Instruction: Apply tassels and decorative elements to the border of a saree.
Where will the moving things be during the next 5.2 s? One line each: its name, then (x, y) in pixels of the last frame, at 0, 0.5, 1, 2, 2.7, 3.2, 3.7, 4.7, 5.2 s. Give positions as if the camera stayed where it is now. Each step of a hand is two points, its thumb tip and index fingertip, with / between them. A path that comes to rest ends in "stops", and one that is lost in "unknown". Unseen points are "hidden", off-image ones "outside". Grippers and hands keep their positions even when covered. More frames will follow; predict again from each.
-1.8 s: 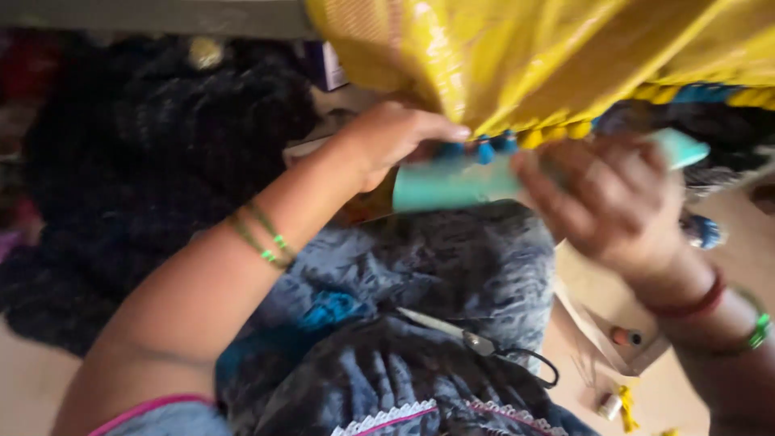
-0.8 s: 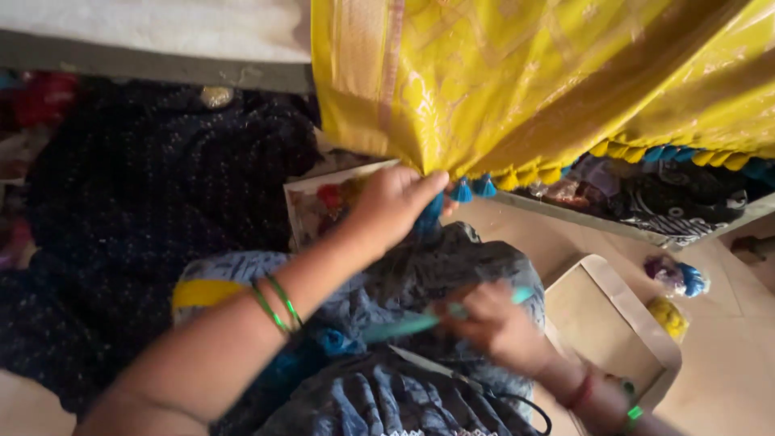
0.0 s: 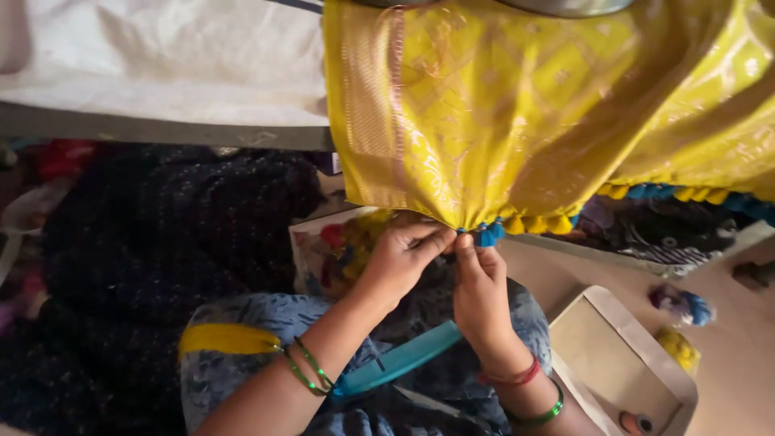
yellow saree: (539, 109) (567, 104) (589, 109) (517, 118) (508, 129) (528, 108) (547, 106) (566, 105) (537, 108)
blue thread bundle with needle: (457, 255) (474, 253) (450, 247) hidden (444, 255) (427, 252) hidden hidden hidden
thin gold thread strand: hidden hidden hidden (419, 226) (432, 222) (442, 220) hidden hidden hidden
left hand: (448, 234)/(455, 235) (456, 228)/(464, 233) (455, 225)/(458, 226) (441, 231)/(451, 230) (446, 222)/(454, 228) (448, 228)/(448, 228) (431, 216)/(430, 199) (425, 233)/(427, 214) (423, 225)/(427, 221)
right hand: (468, 237)/(452, 242) (522, 205)/(534, 205) (523, 95)/(523, 104) (454, 274)/(433, 233) (510, 288)/(505, 252) (455, 214)/(437, 207) (436, 191)/(434, 185) (428, 197)/(423, 191) (470, 222)/(457, 212)

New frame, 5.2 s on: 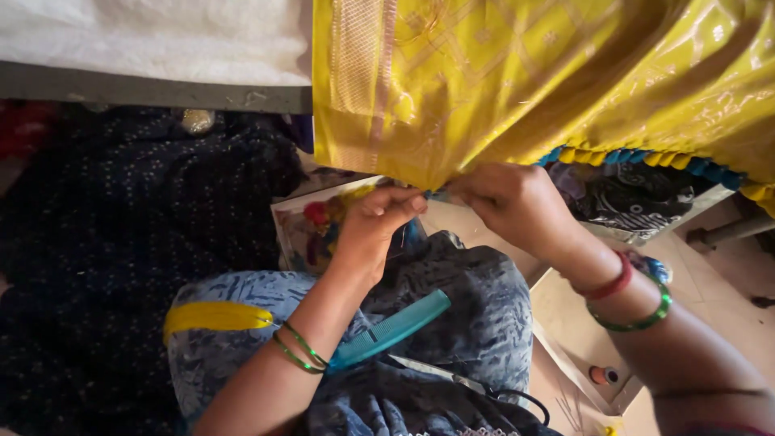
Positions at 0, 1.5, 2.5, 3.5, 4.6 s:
yellow saree: (533, 82) (527, 92) (522, 89) (517, 96) (517, 101)
left hand: (418, 203)/(421, 199) (434, 211)/(417, 207) (424, 210)/(421, 207) (427, 211)/(420, 203) (417, 201)/(415, 198)
right hand: (466, 197)/(454, 187) (436, 197)/(438, 202) (441, 205)/(438, 183) (439, 206)/(437, 196) (453, 206)/(444, 196)

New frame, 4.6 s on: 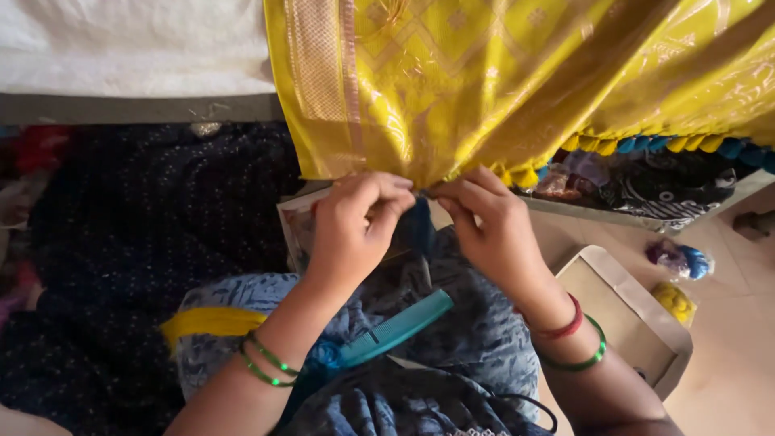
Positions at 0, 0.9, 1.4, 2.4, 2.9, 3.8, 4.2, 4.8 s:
black-handled scissors: (472, 388) (472, 388) (472, 388) (472, 388) (480, 390) (534, 290) (533, 275) (538, 231)
yellow saree: (509, 80) (501, 79) (499, 79) (501, 86) (533, 90) stops
blue thread bundle with needle: (419, 225) (427, 213) (431, 207) (411, 233) (430, 218) (439, 208) (424, 195) (427, 223)
thin gold thread strand: hidden hidden hidden hidden (436, 218) (432, 190) hidden hidden
left hand: (406, 197)/(403, 194) (404, 189)/(402, 198) (413, 200)/(407, 205) (391, 194)/(380, 198) (418, 213)/(413, 211) (419, 195)/(414, 200) (405, 174)/(404, 173) (431, 193)/(441, 196)
right hand: (446, 200)/(435, 190) (421, 189)/(420, 175) (437, 208)/(435, 188) (448, 202)/(451, 202) (500, 412)/(487, 385) (574, 339)/(555, 334) (544, 320)/(553, 316) (561, 280)/(590, 251)

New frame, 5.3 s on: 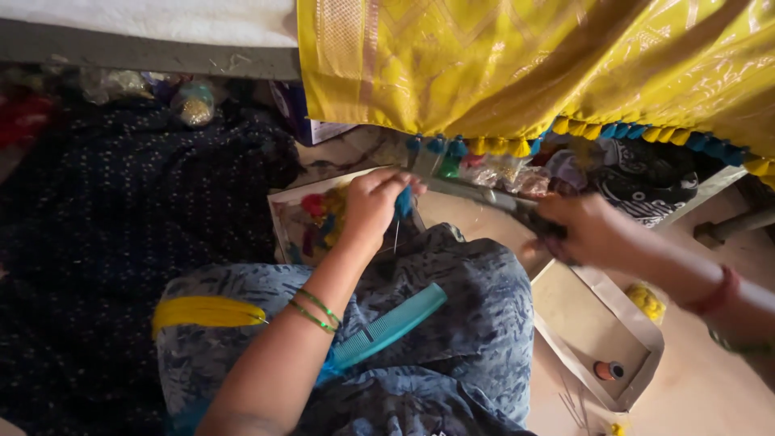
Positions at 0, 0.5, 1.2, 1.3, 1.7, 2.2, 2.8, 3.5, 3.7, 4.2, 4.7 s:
black-handled scissors: (506, 203) (454, 374) stops
yellow saree: (521, 68) (521, 68) (474, 107) (475, 107) (469, 148) (469, 148) (469, 148) (511, 91) (493, 91) (494, 79) (504, 77)
blue thread bundle with needle: (403, 203) (423, 213) (475, 238) (474, 280) (483, 274) (484, 277) stops
long yellow thread bundle with needle: (208, 312) (208, 312) (208, 312) (208, 312) (208, 312) (208, 312) (465, 216) (437, 249) (381, 223) (402, 224) (397, 200)
left hand: (404, 177)/(412, 178) (414, 189)/(426, 191) (413, 156)/(422, 149) (418, 157)/(426, 156) (357, 267)/(357, 272) (354, 272)/(350, 265) (453, 249)/(450, 260) (405, 167)/(404, 171) (405, 179)/(413, 179) (407, 172)/(417, 180) (413, 163)/(424, 158)
right hand: (536, 239)/(528, 218) (492, 346)/(476, 320) (469, 265)/(482, 244) (484, 285)/(501, 268) (498, 306)/(512, 309) (421, 280)/(418, 258) (528, 167)/(524, 164) (434, 214)/(428, 209) (419, 190)/(412, 193) (420, 176)/(413, 187) (508, 161)/(515, 149)

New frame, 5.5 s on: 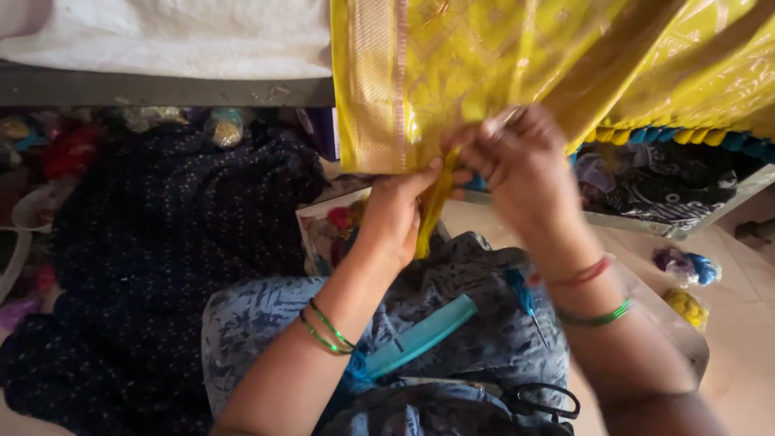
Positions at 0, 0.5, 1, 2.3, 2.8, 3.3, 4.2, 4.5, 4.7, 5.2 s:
turquoise comb: (420, 337) (420, 337) (420, 337) (613, 295) (601, 294) (589, 275) (595, 287) (572, 339) (571, 387) (571, 387)
yellow saree: (533, 70) (518, 79) (398, 115) stops
long yellow thread bundle with needle: (436, 200) (433, 184) (609, 219) (751, 266) (521, 273) (532, 287) (520, 285) (481, 269) (452, 277) (369, 299)
short yellow thread bundle with needle: hidden hidden outside outside outside outside outside outside outside (661, 417)
left hand: (433, 160)/(451, 152) (423, 159)/(439, 155) (460, 191)/(471, 187) (693, 259)/(708, 258) (444, 241)/(450, 240) (443, 271)/(450, 285) (421, 263)/(428, 273) (370, 258)/(376, 259) unknown

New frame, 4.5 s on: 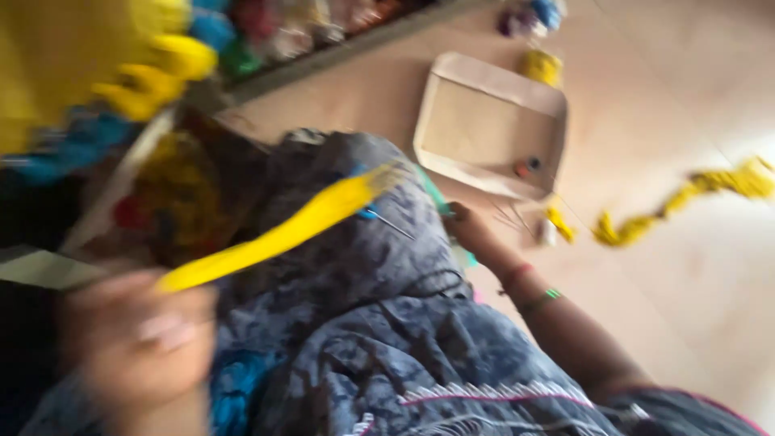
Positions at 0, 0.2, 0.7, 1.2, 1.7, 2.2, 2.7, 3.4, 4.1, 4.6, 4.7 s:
turquoise comb: (441, 208) (458, 253) (458, 253) (458, 253) (458, 253) (458, 253) (458, 253) (445, 198) (430, 170) (442, 309) (442, 309)
long yellow thread bundle with needle: (279, 236) (245, 276) (156, 380) outside stops
short yellow thread bundle with needle: (559, 223) (559, 223) (549, 210) (545, 221) (345, 226) (329, 255) (359, 276) (400, 211) (392, 209) (323, 272) (304, 289)
right hand: (443, 222)/(440, 216) (471, 233)/(469, 225) (529, 232)/(522, 225) (550, 202)/(546, 196) (373, 206)/(371, 193) (386, 178)/(396, 177) (418, 202)/(419, 188) (449, 230)/(457, 227) (443, 207)/(453, 192) (395, 227)/(381, 209) (346, 246)/(327, 231)

